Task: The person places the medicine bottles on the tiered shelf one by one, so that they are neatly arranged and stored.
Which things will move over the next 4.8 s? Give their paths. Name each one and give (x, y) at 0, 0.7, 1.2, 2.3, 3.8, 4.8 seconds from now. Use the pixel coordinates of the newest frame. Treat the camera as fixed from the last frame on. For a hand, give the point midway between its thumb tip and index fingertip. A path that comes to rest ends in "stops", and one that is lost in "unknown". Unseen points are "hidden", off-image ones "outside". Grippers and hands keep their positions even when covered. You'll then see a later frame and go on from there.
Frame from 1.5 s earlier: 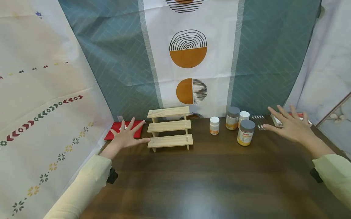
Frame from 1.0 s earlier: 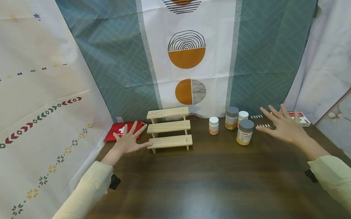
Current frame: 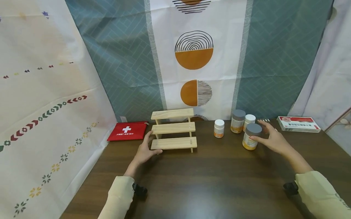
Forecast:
large medicine bottle with gray cap: (251, 137) (251, 137) (250, 136) (238, 129) (172, 105) (166, 107)
right hand: (254, 129) (252, 128) (251, 128) (239, 120) (171, 97) (163, 99)

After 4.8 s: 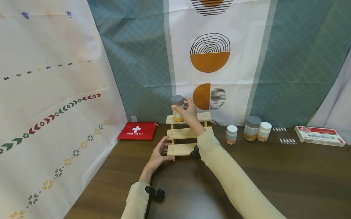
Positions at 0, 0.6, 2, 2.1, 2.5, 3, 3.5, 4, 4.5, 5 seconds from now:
right hand: (176, 101) (175, 102) (209, 115) (210, 115) (223, 111) (235, 112) (231, 120) (229, 127) stops

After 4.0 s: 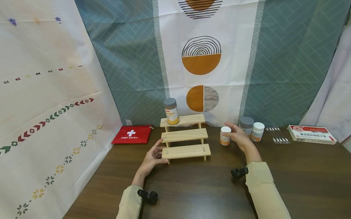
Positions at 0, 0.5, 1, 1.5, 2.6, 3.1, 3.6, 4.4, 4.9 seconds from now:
small white bottle with orange label: (225, 136) (225, 136) (225, 136) (223, 136) (218, 126) (205, 113) (192, 111) stops
right hand: (223, 128) (222, 130) (222, 129) (221, 129) (217, 118) (203, 105) (189, 105) stops

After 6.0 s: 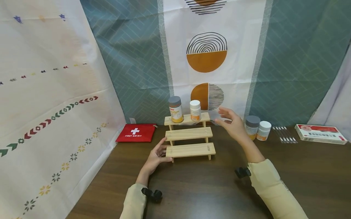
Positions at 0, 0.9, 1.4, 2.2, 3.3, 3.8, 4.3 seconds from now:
small white bottle with orange label: (263, 131) (263, 131) (263, 131) (263, 131) (264, 130) (264, 130) (273, 124)
right hand: (216, 113) (246, 103) (271, 105) (264, 120) (263, 124) (263, 125) (271, 117)

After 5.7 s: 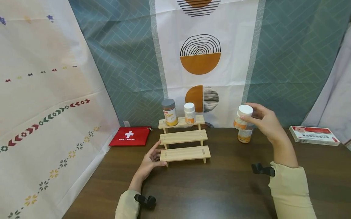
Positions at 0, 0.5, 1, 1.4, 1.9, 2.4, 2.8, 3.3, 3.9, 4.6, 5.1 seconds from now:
small white bottle with orange label: (243, 117) (222, 122) (203, 129) (190, 128) (180, 131) (174, 131) stops
right hand: (242, 110) (220, 116) (201, 122) (187, 121) (177, 125) (172, 126) (171, 126) (171, 127) (174, 125) (183, 118) (200, 112)

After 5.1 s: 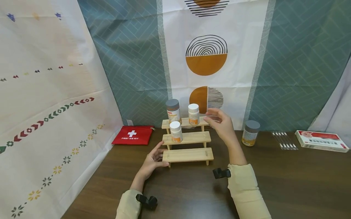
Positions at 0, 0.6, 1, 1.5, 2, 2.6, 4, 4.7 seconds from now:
large medicine bottle with gray cap: (250, 133) (250, 133) (250, 133) (250, 133) (251, 134) (251, 133) (248, 128) (246, 122)
right hand: (205, 113) (234, 109) (247, 110) (255, 115) (253, 120) (250, 124) (249, 117) (245, 110)

